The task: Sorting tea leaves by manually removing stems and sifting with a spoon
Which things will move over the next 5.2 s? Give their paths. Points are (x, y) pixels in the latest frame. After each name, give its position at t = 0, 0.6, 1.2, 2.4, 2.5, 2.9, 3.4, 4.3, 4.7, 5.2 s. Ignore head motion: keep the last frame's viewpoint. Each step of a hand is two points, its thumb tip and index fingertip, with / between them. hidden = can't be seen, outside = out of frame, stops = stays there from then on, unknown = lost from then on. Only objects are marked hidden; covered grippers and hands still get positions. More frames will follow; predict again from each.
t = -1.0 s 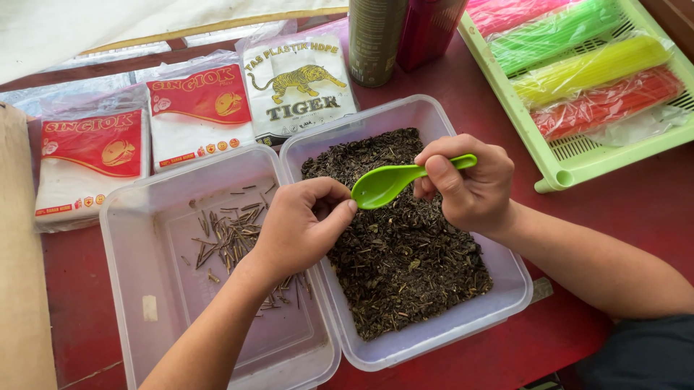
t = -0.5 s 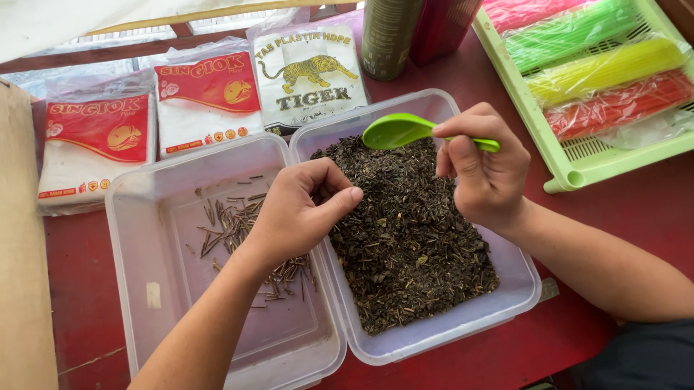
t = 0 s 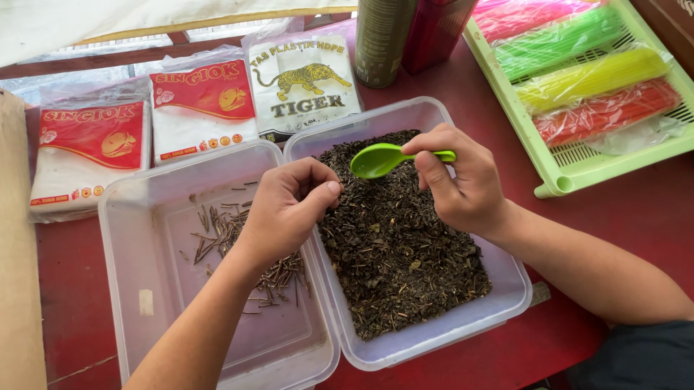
green plastic spoon: (396, 157) (399, 172) (399, 173) (404, 169) (400, 173) (400, 170) (393, 172) (396, 168) (396, 162) (397, 161)
left hand: (339, 182)/(342, 192) (350, 194)/(348, 198) (361, 203)/(370, 202) (349, 194)/(350, 201) (348, 191)/(350, 201) (348, 200)/(343, 210) (349, 207)/(345, 214) (345, 211)/(343, 211) (341, 213)/(341, 213) (337, 206)/(336, 213)
right hand: (422, 150)/(405, 150) (423, 146)/(410, 158) (424, 138)/(410, 153) (430, 132)/(418, 144) (421, 138)/(414, 148) (418, 137)/(415, 146) (406, 150)/(400, 146) (418, 138)/(408, 145) (422, 134)/(407, 139) (424, 135)/(409, 142)

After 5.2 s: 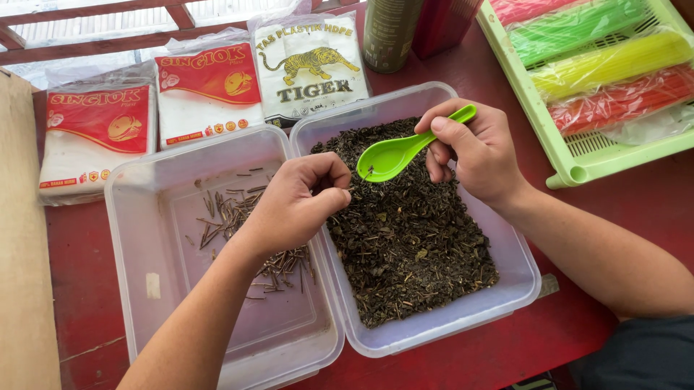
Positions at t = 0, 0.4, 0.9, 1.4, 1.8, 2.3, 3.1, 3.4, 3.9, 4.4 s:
green plastic spoon: (407, 148) (409, 147) (409, 147) (411, 146) (411, 146) (408, 147) (401, 160) (402, 150) (410, 147) (402, 131)
left hand: (345, 193)/(344, 200) (346, 182)/(338, 203) (345, 198)/(340, 202) (336, 198)/(330, 205) (270, 221)/(263, 226) (285, 205)/(276, 201) (350, 186)/(336, 196) (344, 177)/(355, 177) (338, 180)/(350, 178) (354, 190)/(345, 197)
right hand: (436, 122)/(420, 129) (441, 119)/(424, 124) (442, 118)/(426, 125) (443, 120)/(427, 126) (441, 119)/(426, 130) (440, 120)/(423, 127) (432, 145)/(416, 152) (431, 148)/(414, 149) (442, 151)/(423, 150) (419, 137)/(406, 130)

